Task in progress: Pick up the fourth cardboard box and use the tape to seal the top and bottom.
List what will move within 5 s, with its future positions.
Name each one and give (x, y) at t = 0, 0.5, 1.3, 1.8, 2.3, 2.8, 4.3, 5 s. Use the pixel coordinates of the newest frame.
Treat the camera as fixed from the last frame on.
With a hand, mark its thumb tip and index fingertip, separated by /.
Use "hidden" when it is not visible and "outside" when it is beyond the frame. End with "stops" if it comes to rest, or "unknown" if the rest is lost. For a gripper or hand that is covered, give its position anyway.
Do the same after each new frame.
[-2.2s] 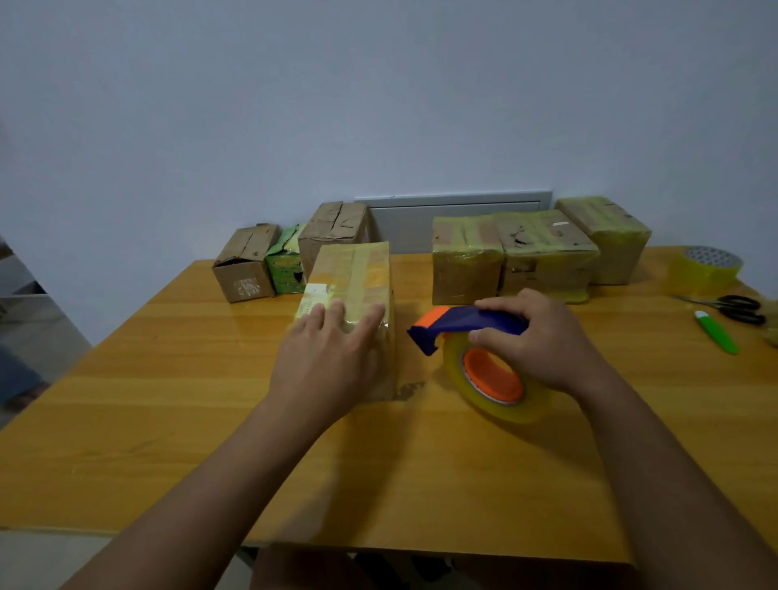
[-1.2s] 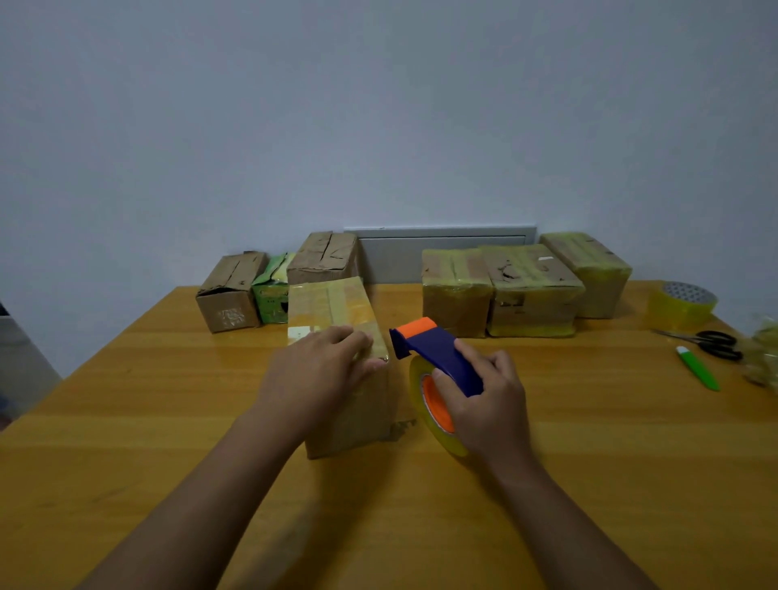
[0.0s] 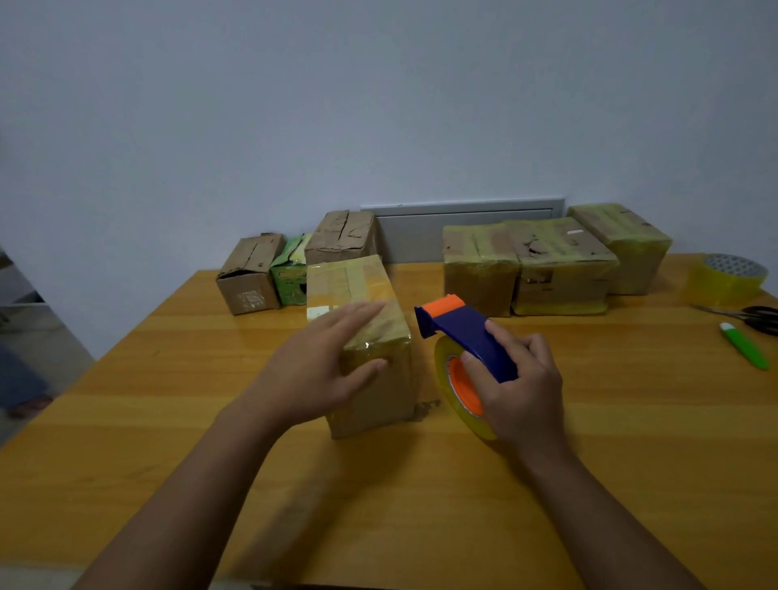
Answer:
blue and orange tape dispenser: (467, 362) (466, 363) (467, 363) (468, 363) (468, 363) (489, 361) (502, 359) (527, 348)
yellow-taped cardboard box: (361, 343) (359, 343) (342, 346) (340, 344) (337, 343) (372, 352) (334, 392) (401, 338)
left hand: (390, 363)/(387, 298) (372, 364)/(367, 309) (357, 369)/(358, 322) (357, 367)/(360, 326) (420, 305)/(382, 297) (410, 362)/(411, 302) (397, 332)/(363, 287) (419, 343)/(423, 295)
right hand: (466, 360)/(492, 319) (466, 360)/(492, 320) (467, 359)/(493, 320) (467, 360)/(492, 321) (465, 361)/(495, 323) (498, 358)/(523, 325) (510, 354)/(537, 322) (567, 336)/(561, 294)

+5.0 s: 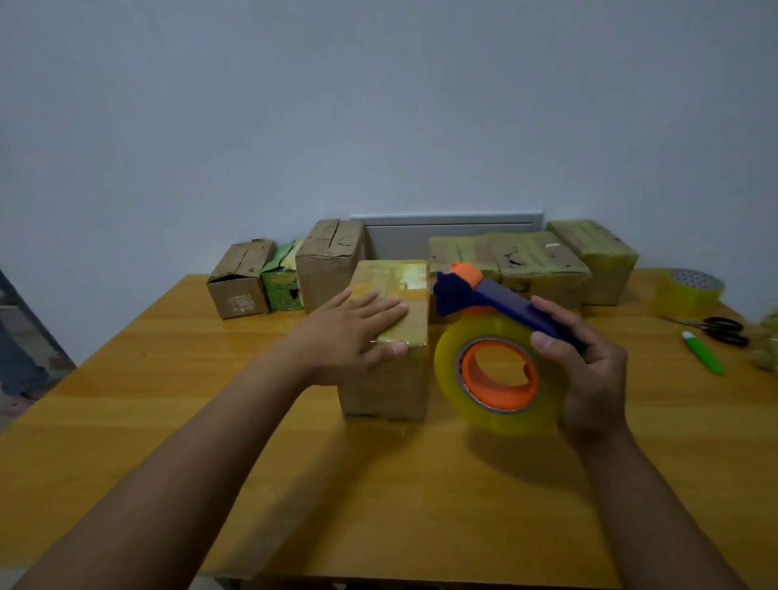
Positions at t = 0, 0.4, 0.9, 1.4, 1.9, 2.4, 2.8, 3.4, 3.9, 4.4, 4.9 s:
blue and orange tape dispenser: (501, 349) (481, 357) (471, 362) (498, 360) (481, 349) (469, 352) (477, 353) (485, 357) (483, 358) (454, 365) (495, 378)
yellow-taped cardboard box: (387, 338) (371, 344) (371, 344) (371, 344) (371, 344) (371, 344) (371, 344) (371, 344) (371, 344) (363, 324) (371, 328)
left hand: (403, 345)/(408, 301) (392, 274)/(406, 327) (377, 315)/(391, 329) (333, 282)/(336, 306) (325, 298)/(331, 301) (306, 295)/(311, 314) (312, 295)/(311, 317) (314, 311)/(308, 338) (316, 322)/(314, 343) (369, 356)/(367, 317) (371, 350)/(370, 322)
right hand: (536, 338)/(531, 300) (509, 349)/(503, 302) (498, 354)/(485, 307) (518, 353)/(499, 303) (501, 333)/(480, 300) (491, 337)/(473, 296) (495, 337)/(477, 295) (495, 343)/(474, 306) (496, 341)/(473, 307) (467, 347)/(454, 314) (506, 372)/(484, 330)

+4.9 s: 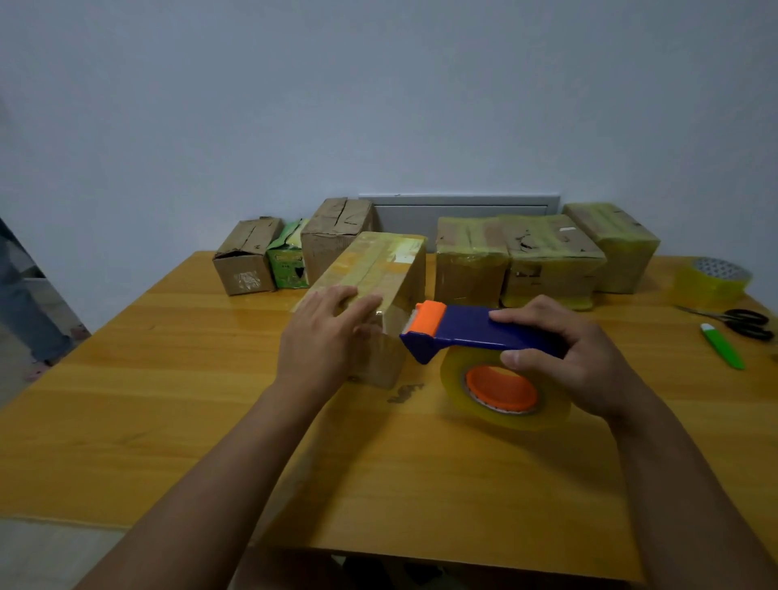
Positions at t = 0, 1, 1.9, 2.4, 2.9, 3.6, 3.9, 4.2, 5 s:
blue and orange tape dispenser: (495, 361) (455, 345) stops
left hand: (371, 329)/(371, 302) (397, 329)/(378, 297) (383, 338)/(378, 301) (396, 339)/(386, 304) (389, 314)/(386, 305) (382, 303)/(379, 284) (377, 311)/(373, 286) (372, 316)/(365, 284) (341, 318)/(349, 292)
right hand: (507, 355)/(487, 312) (456, 324)/(478, 295) (465, 340)/(485, 306) stops

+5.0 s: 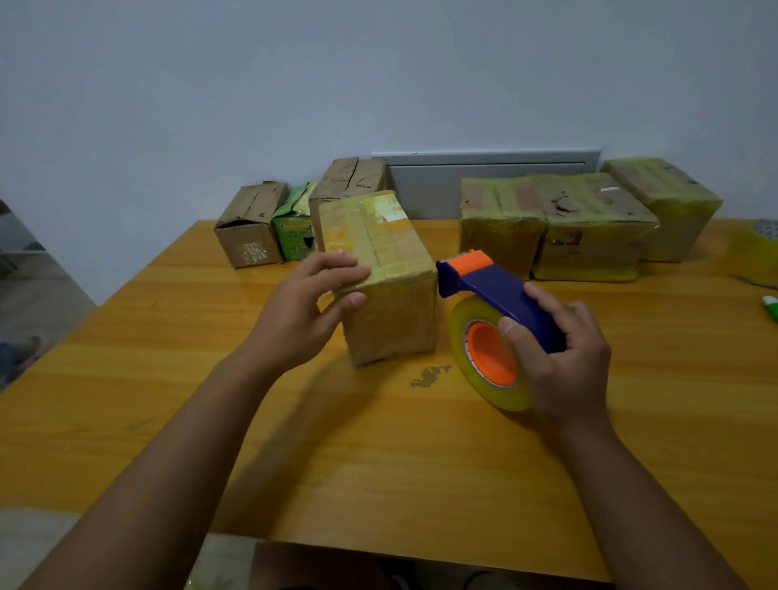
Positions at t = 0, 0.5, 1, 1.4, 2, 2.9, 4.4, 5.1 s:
blue and orange tape dispenser: (498, 330) (502, 327) (515, 323) (516, 322) (515, 325) (513, 324) (520, 322) (528, 271)
yellow-taped cardboard box: (382, 276) (374, 278) (355, 284) (343, 292) (339, 297) (333, 295) (411, 273) (434, 214)
left hand: (360, 295)/(368, 265) (344, 302)/(357, 269) (381, 304)/(377, 270) (408, 305)/(399, 281) (413, 267)/(398, 278) (437, 286)/(397, 249) (419, 305)/(428, 272) (432, 242)/(443, 212)
right hand: (513, 323)/(528, 283) (521, 320)/(538, 280) (533, 313)/(555, 281) (533, 313)/(556, 281) (532, 316)/(551, 280) (529, 317)/(548, 280) (535, 314)/(561, 281) (538, 257)/(567, 230)

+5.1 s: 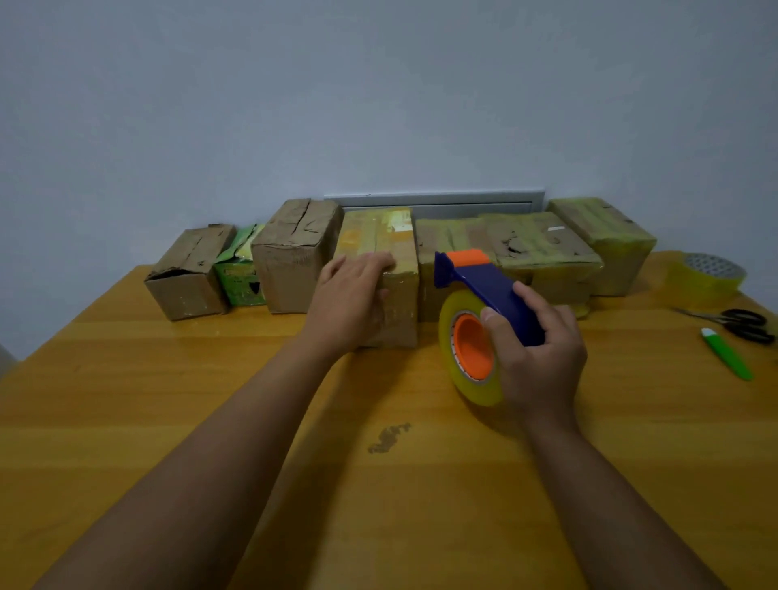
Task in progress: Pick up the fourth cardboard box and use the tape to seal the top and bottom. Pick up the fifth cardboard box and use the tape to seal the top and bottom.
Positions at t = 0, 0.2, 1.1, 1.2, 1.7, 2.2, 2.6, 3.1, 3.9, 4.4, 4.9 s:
blue and orange tape dispenser: (481, 325) (466, 328) (448, 339) (447, 338) (446, 340) (466, 354) (478, 391) (454, 316) (397, 315) (396, 316) (433, 301)
yellow-taped cardboard box: (378, 275) (381, 255) (366, 242) stops
brown cardboard box with white label: (297, 253) (297, 253) (297, 253) (298, 243) (299, 256) (266, 350) (302, 400) (371, 435) (379, 426) stops
left hand: (385, 291)/(394, 261) (386, 270)/(393, 244) (338, 249)/(310, 217) (338, 257)/(316, 228) (324, 264)/(319, 237) (292, 361)/(295, 319) (279, 410)/(279, 387) (285, 416)/(306, 403) (272, 271)/(310, 280) (283, 292)/(303, 301) (235, 258)/(246, 265)
right hand: (490, 313)/(517, 281) (475, 319)/(498, 289) (452, 343)/(477, 303) (451, 343)/(476, 303) (452, 343)/(475, 302) (475, 345)/(491, 308) (511, 367)/(503, 317) (505, 267)/(471, 208) (422, 273)/(396, 225) (422, 277)/(396, 225) (444, 264)/(408, 216)

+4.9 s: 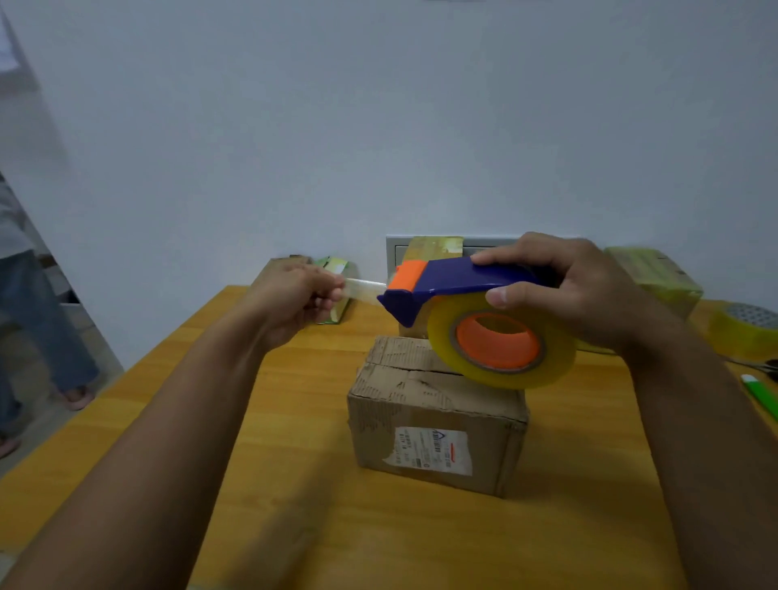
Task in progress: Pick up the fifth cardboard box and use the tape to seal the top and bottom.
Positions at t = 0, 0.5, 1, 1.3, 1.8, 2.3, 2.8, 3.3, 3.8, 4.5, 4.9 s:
blue and orange tape dispenser: (489, 316) (507, 338) (499, 338) (494, 338) (492, 337) (511, 337) (578, 363) (513, 353) (570, 374) (556, 406) (543, 411)
brown cardboard box with white label: (438, 416) (438, 416) (438, 416) (438, 418) (437, 419) (438, 419) (438, 414) (406, 397) (409, 395) (410, 394) (399, 391)
left hand: (339, 282)/(346, 287) (350, 342)/(352, 355) (359, 373)/(348, 378) (400, 374)/(388, 334) (431, 392)/(404, 310) (440, 397)/(422, 334) (437, 399)/(413, 326) (434, 374)/(410, 307) (434, 377)/(406, 313) (422, 371)/(391, 322) (457, 396)/(434, 342)
right hand: (499, 291)/(472, 258) (482, 307)/(463, 284) (476, 306)/(455, 286) (472, 307)/(452, 284) (472, 305)/(452, 282) (491, 304)/(466, 284) (573, 335)/(544, 305) (503, 320)/(492, 292) (561, 341)/(546, 310) (569, 390)/(550, 350) (563, 401)/(548, 360)

